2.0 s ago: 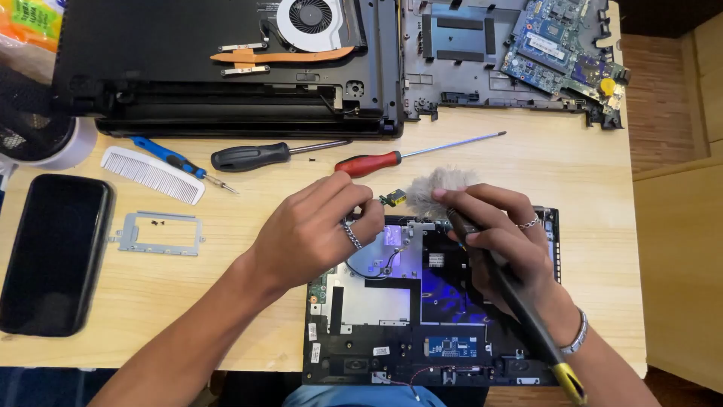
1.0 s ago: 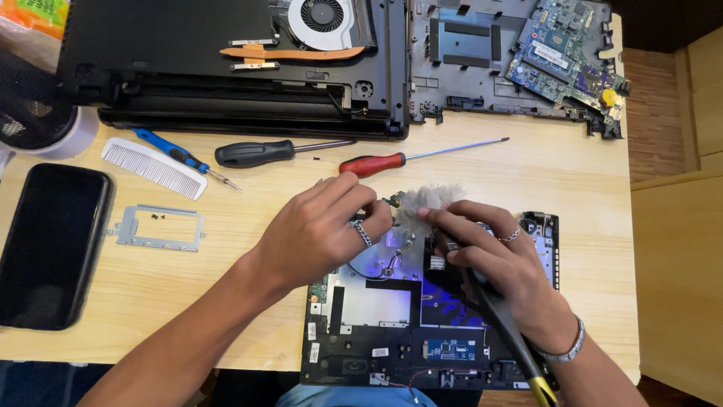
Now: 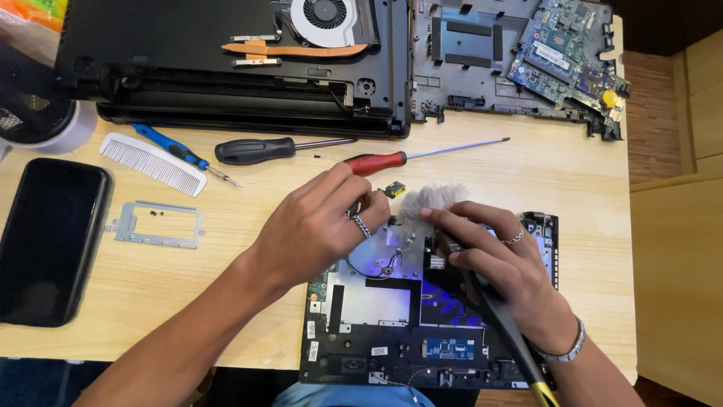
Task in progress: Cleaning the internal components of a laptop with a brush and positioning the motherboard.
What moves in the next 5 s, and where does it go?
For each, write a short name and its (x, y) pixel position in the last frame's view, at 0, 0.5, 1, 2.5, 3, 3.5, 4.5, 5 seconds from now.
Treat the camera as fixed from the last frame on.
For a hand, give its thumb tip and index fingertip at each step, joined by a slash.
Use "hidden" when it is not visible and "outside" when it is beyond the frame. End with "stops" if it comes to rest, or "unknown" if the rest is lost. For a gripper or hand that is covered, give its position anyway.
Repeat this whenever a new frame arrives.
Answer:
black-handled cleaning brush: (479, 283) (474, 285) (476, 284) (504, 266) (464, 282) (505, 271) (476, 272) (510, 237)
small green circuit board with yellow port: (392, 191) (394, 198) (396, 203) (397, 197) (405, 206) (406, 205) (406, 203) (408, 215)
left hand: (367, 184)/(372, 209) (370, 189)/(378, 216) (371, 195)/(381, 220) (384, 210)/(376, 212) (391, 243)/(384, 225) (391, 219)/(375, 217) (393, 236)/(383, 224) (390, 230)/(385, 226)
right hand: (446, 252)/(468, 266) (440, 255)/(460, 264) (440, 253)/(465, 266) (473, 231)/(465, 227) (431, 257)/(428, 244) (448, 242)/(449, 254) (438, 252)/(434, 239) (469, 207)/(467, 205)

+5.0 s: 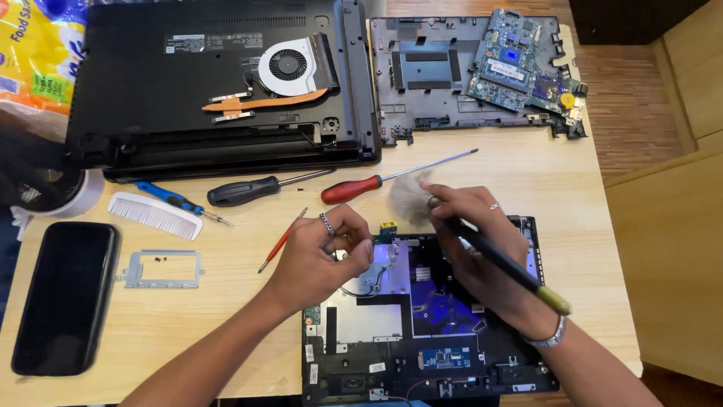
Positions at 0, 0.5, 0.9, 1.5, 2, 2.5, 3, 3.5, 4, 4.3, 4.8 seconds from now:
black-handled cleaning brush: (474, 241) (481, 271) (475, 260) (466, 267) (475, 240) (480, 251) (467, 278) (494, 236) (491, 241) (474, 253) (485, 237)
small green circuit board with yellow port: (386, 232) (384, 235) (383, 237) (380, 236) (386, 229) (380, 222) (381, 218) (388, 228) (387, 227) (383, 233) (386, 224)
right hand: (436, 218)/(432, 216) (424, 254)/(430, 257) (423, 244)/(426, 241) (415, 246)/(416, 246) (433, 219)/(433, 218) (428, 233)/(432, 232) (415, 268)/(421, 270) (435, 224)/(445, 213) (434, 226)/(440, 221) (424, 232)/(424, 230) (437, 218)/(440, 213)

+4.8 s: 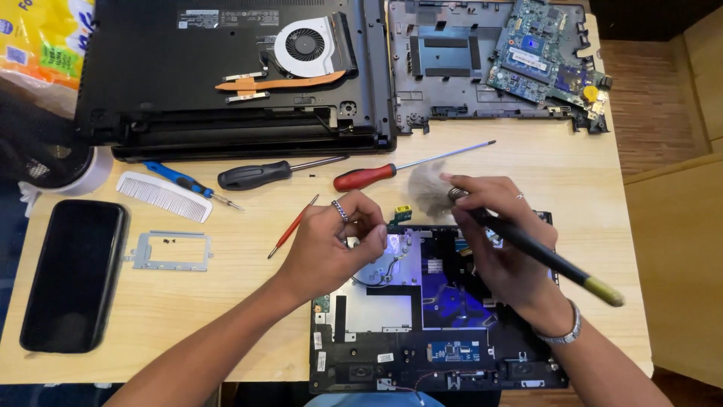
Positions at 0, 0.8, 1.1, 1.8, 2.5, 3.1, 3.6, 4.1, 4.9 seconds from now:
black-handled cleaning brush: (506, 232) (479, 238) (490, 259) (504, 252) (480, 261) (491, 233) (480, 283) (477, 258) (518, 221)
small green circuit board with yellow port: (401, 215) (394, 210) (391, 214) (391, 215) (403, 213) (402, 217) (403, 207) (399, 207) (378, 191)
left hand: (384, 231)/(380, 231) (380, 226)/(376, 229) (381, 226)/(374, 225) (380, 225)/(377, 226) (394, 249)/(384, 231) (387, 235)/(380, 232) (388, 227)/(383, 222) (388, 230)/(383, 228) (364, 205)/(364, 203)
right hand: (455, 210)/(459, 205) (427, 225)/(429, 216) (440, 238)/(444, 231) (446, 233)/(448, 224) (440, 251)/(428, 247) (453, 220)/(447, 205) (423, 265)/(419, 259) (422, 245)/(418, 231) (475, 201)/(482, 182)

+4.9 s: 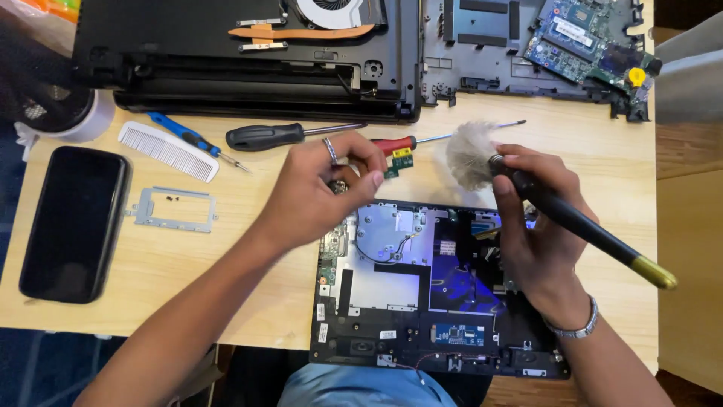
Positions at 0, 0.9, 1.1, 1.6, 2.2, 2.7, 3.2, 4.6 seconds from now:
black-handled cleaning brush: (549, 206) (529, 195) (526, 194) (523, 198) (520, 201) (522, 200) (524, 201) (549, 168)
small green circuit board with yellow port: (399, 162) (339, 209) (337, 208) (332, 217) (333, 205) (334, 199) stops
left hand: (382, 176)/(382, 174) (341, 220)/(342, 199) (337, 217)/(339, 206) (325, 211)/(334, 214) (334, 197)/(329, 206) (330, 193)/(328, 203) (337, 189)/(333, 198) (339, 183)/(330, 197)
right hand: (503, 181)/(514, 161) (483, 183)/(489, 160) (482, 181)/(485, 162) (472, 184)/(476, 167) (465, 190)/(472, 170) (467, 187)/(474, 169) (468, 189)/(475, 168) (545, 154)/(527, 141)

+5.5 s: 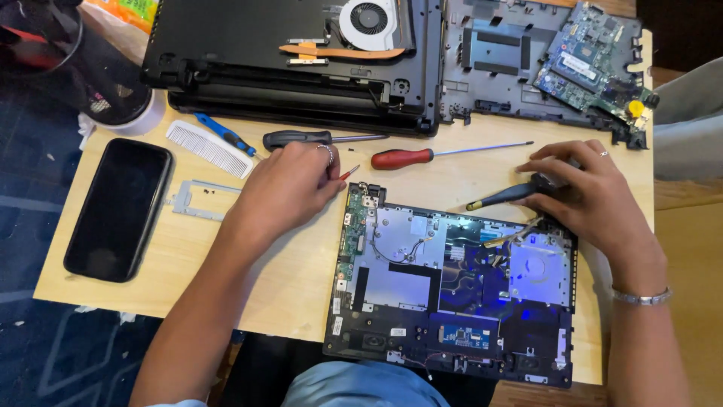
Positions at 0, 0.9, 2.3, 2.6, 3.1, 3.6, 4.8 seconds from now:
black-handled cleaning brush: (535, 187) (556, 180) (566, 176) stops
thin red precision screwdriver: (342, 176) (426, 168) (453, 135) (360, 167) (356, 188) (359, 196) (364, 209)
left hand: (342, 182)/(325, 185) (431, 176)/(444, 156) (446, 123)/(439, 114) (349, 153)/(341, 142) (353, 180)/(350, 166) (358, 186)/(357, 174) (363, 205)/(370, 200)
right hand: (528, 200)/(521, 167) (570, 135)/(580, 140) (585, 130)/(587, 138) (580, 133)/(584, 137) (573, 135)/(581, 143) stops

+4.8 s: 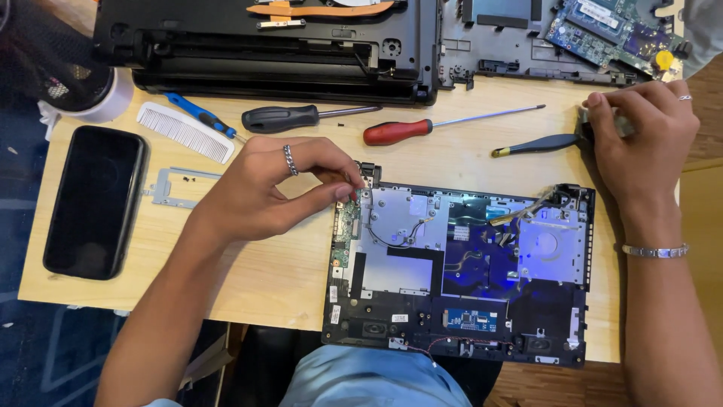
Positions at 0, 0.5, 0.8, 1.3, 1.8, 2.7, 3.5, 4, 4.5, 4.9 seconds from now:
thin red precision screwdriver: (352, 192) (352, 196) (345, 200) hidden hidden hidden (379, 191) hidden hidden hidden
left hand: (351, 187)/(358, 182) (347, 182)/(362, 192) (351, 190)/(378, 192) (358, 186)/(387, 190) (369, 212)/(391, 196) (383, 210)/(383, 195) (374, 199)/(368, 204) (385, 203)/(376, 195) (380, 207)/(407, 184) (370, 191)/(373, 190)
right hand: (594, 90)/(600, 104) (392, 210)/(374, 179) (355, 214)/(348, 197) (361, 200)/(365, 197) (361, 198)/(377, 200) (350, 212)/(375, 211) (354, 202)/(377, 202) (359, 204)/(363, 203) (367, 204)/(367, 204) (357, 210)/(358, 203)

